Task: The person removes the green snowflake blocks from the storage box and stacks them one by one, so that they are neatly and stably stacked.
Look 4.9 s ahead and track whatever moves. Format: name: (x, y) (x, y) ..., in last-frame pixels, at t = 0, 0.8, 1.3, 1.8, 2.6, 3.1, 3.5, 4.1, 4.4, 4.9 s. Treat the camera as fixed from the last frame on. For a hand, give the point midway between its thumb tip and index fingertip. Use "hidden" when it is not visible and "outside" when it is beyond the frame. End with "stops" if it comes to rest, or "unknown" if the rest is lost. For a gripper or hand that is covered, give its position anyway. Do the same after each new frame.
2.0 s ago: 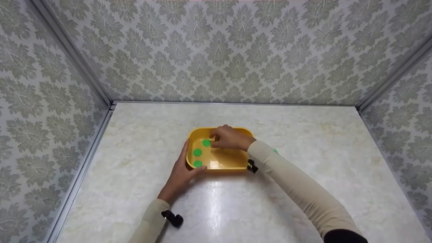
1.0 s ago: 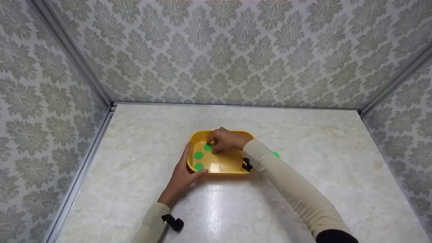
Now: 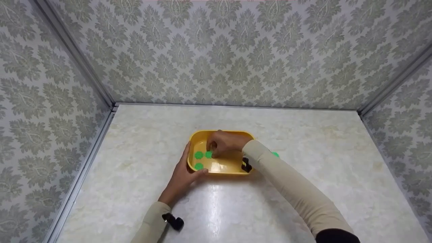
green snowflake block: (209, 155) (210, 158) (209, 158) (207, 157) (218, 153) (234, 150) (237, 150) (239, 156) (240, 156) (243, 154)
right hand: (207, 153) (207, 156) (209, 159) (208, 157) (215, 154) (230, 153) (233, 153) (235, 158) (237, 158) (239, 156)

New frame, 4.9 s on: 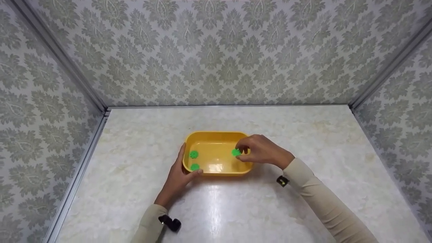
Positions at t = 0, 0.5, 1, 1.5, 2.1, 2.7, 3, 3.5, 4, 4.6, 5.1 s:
green snowflake block: (236, 153) (242, 150) (250, 150) (257, 149) (266, 151) stops
right hand: (232, 155) (239, 151) (246, 151) (253, 151) (261, 153) (265, 153) (264, 153) (264, 153) (264, 152) (255, 146) (242, 147)

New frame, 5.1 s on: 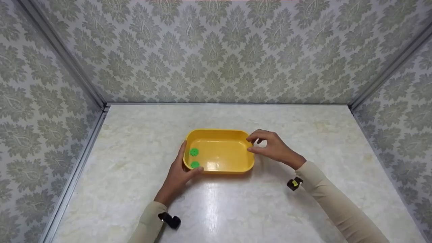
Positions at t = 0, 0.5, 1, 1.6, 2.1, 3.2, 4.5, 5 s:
right hand: (242, 145) (229, 146) (219, 145) (209, 145) (202, 146) (197, 148) (192, 153) (195, 153)

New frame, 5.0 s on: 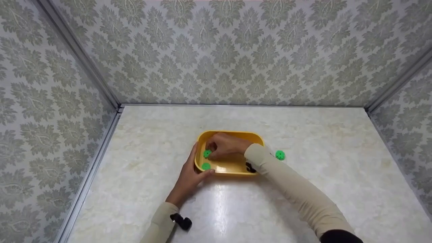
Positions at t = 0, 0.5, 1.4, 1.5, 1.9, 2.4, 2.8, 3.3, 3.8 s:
green snowflake block: (207, 154) (210, 150) (220, 150) (222, 149) (231, 146) (237, 150) (244, 150) (251, 150) (261, 150)
right hand: (206, 154) (206, 150) (217, 150) (219, 150) (228, 148) (235, 151) (241, 152) (247, 151) (256, 151)

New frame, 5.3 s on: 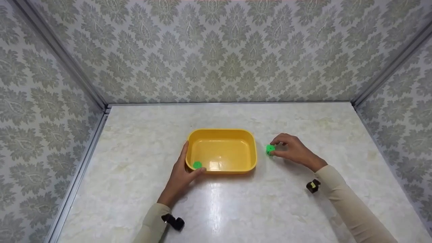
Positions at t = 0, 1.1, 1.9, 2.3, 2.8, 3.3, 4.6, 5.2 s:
right hand: (265, 149) (266, 150) (266, 148) (263, 145) (253, 143) (243, 143) (213, 155) (203, 160)

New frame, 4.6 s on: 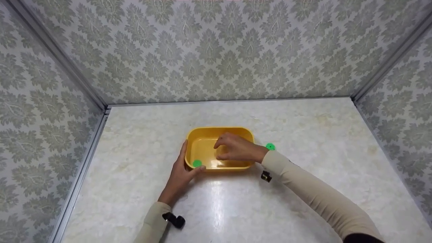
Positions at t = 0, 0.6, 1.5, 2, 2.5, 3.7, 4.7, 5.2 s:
green snowflake block: (197, 163) (197, 163) (197, 163) (197, 164) (198, 161) (219, 146) (242, 143) (253, 143)
right hand: (212, 153) (203, 159) (192, 162) (192, 163) (193, 161) (216, 148) (238, 144) (248, 143)

